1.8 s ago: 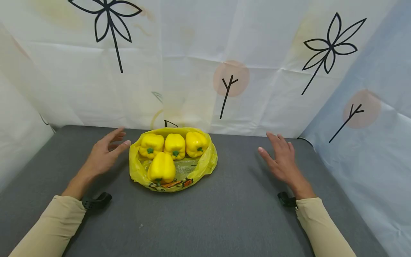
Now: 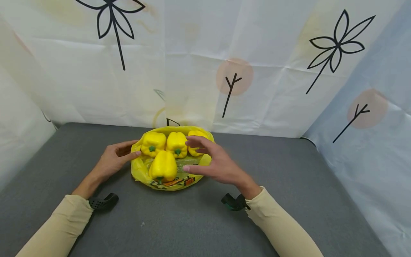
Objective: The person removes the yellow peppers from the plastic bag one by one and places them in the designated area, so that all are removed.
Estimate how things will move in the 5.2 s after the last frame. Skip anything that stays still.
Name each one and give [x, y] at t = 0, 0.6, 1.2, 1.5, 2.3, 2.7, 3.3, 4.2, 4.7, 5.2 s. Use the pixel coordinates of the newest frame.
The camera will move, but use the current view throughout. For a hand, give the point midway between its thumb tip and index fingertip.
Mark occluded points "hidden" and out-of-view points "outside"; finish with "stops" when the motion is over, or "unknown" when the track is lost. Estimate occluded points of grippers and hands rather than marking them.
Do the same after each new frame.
yellow bell pepper: [164, 166] [164, 166] [164, 166] [163, 166] [164, 167] [164, 168] [167, 161] [209, 128] [234, 129] [236, 140]
right hand: [184, 153] [169, 158] [165, 163] [165, 166] [165, 168] [164, 168] [168, 161] [211, 128] [235, 128] [238, 136]

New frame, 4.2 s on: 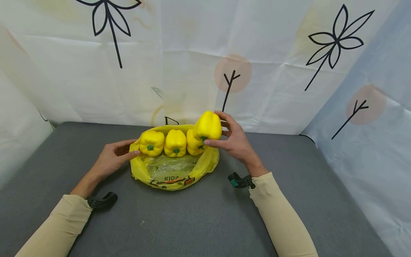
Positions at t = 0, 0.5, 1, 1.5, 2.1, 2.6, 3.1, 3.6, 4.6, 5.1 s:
yellow bell pepper: [208, 126] [233, 127] [235, 138] [233, 139] [231, 139] stops
right hand: [209, 126] [234, 126] [237, 134] [234, 136] [232, 136] [232, 136] [235, 136] [242, 127] [196, 128] [194, 134]

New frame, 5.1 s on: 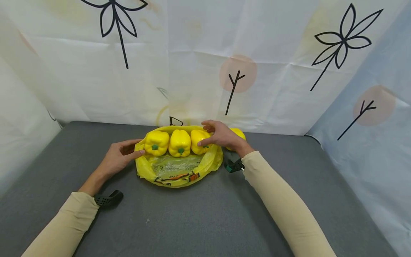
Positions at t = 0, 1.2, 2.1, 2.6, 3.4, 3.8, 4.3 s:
yellow bell pepper: [201, 142] [200, 141] [212, 129] [239, 130] [262, 131] [260, 138] [257, 140]
right hand: [198, 134] [195, 138] [208, 128] [236, 128] [261, 128] [259, 135] [255, 138]

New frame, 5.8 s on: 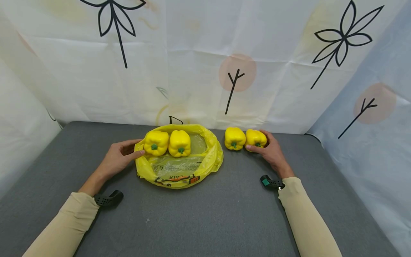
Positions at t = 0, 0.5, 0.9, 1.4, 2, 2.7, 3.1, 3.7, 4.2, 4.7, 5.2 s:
right hand: [254, 137] [255, 137] [258, 134] [262, 131] [249, 125] [218, 120] [200, 121] [177, 130] [176, 134] stops

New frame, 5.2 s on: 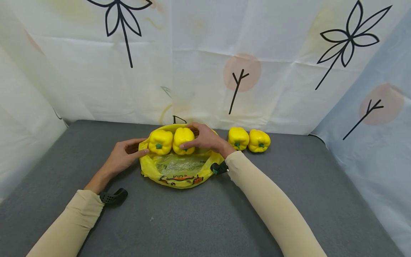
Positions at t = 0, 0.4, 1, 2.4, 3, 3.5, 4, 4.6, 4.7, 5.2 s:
yellow bell pepper: [184, 141] [185, 140] [198, 138] [240, 142] [254, 136] [267, 132] [280, 130] [287, 136] [286, 138] [283, 144]
right hand: [181, 136] [183, 135] [197, 134] [241, 140] [257, 133] [269, 129] [283, 126] [291, 131] [291, 133] [286, 138]

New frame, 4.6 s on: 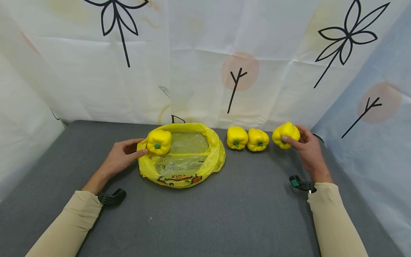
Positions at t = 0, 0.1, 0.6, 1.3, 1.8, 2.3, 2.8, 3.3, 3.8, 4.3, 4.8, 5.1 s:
yellow bell pepper: [286, 135] [285, 137] [281, 143] [279, 143] stops
right hand: [290, 130] [290, 132] [285, 137] [283, 139] [282, 139] [281, 139] [281, 139] [281, 139] [283, 139] [288, 136] [289, 130] [286, 127]

